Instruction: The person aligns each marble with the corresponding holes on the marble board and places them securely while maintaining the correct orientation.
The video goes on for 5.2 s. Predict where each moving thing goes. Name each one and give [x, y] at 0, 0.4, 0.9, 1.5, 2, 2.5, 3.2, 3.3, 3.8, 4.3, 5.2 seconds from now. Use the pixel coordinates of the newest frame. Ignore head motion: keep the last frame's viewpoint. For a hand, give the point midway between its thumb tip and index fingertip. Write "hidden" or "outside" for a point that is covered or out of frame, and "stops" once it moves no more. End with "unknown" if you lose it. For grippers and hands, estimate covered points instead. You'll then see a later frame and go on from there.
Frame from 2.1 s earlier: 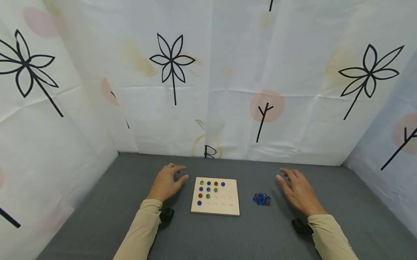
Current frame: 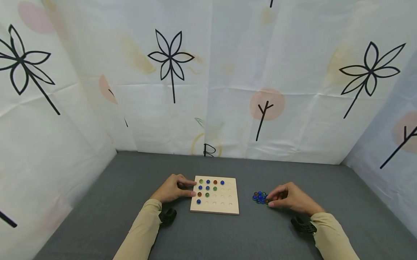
amber glass marble: [268, 202] [268, 203] [267, 200] [266, 196] [261, 193] [251, 196] [224, 197] [222, 197] [210, 199] [209, 200] [207, 200]

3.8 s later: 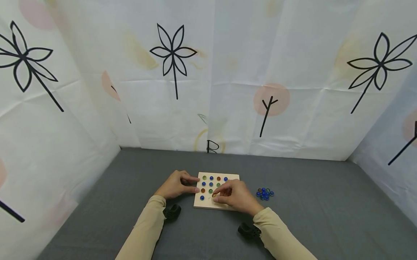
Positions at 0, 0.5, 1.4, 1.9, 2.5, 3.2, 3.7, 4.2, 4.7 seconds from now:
right hand: [212, 199] [210, 200] [208, 200] [209, 201] [224, 190] [247, 188] [262, 194] [266, 200] [267, 204]

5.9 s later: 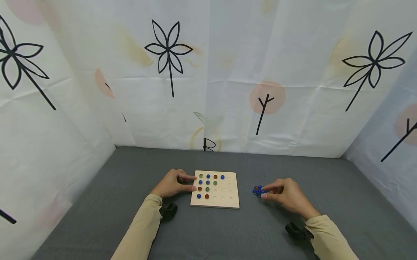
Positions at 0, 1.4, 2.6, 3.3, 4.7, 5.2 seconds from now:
dark blue glass marble: [263, 191] [232, 183] [217, 186] [217, 189] stops
right hand: [262, 195] [230, 186] [216, 188] [215, 192] stops

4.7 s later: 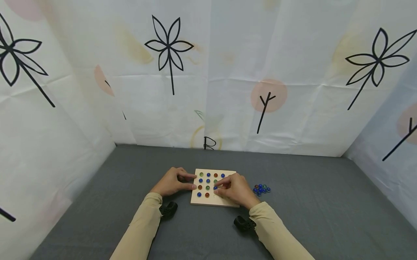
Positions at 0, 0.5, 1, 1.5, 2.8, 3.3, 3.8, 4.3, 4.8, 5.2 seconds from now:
light blue glass marble: hidden hidden hidden hidden hidden [260, 196] [259, 196] [258, 192] [246, 187] [235, 186]
right hand: [214, 190] [217, 191] [224, 183] [236, 181] [258, 196] [259, 200] [258, 199] [257, 195] [245, 191] [234, 189]

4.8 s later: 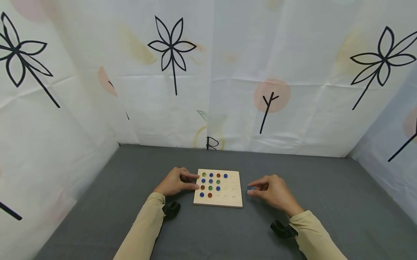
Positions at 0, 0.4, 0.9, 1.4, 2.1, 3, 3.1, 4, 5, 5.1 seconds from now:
light blue glass marble: [249, 188] [238, 186] [227, 187] [224, 191] [220, 195] stops
right hand: [248, 191] [236, 189] [226, 190] [222, 194] [218, 198] [216, 197] [216, 198] [224, 194] [265, 171] [266, 171]

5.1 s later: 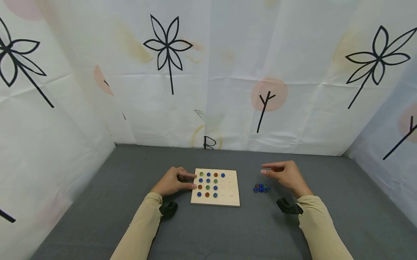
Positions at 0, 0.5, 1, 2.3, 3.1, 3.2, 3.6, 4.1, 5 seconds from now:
light blue glass marble: [269, 189] [269, 189] [269, 189] [269, 187] [262, 182] [259, 182] [252, 182] [237, 180] [224, 180]
right hand: [263, 170] [267, 175] [270, 183] [269, 191] [260, 185] [258, 185] [251, 185] [237, 184] [224, 183]

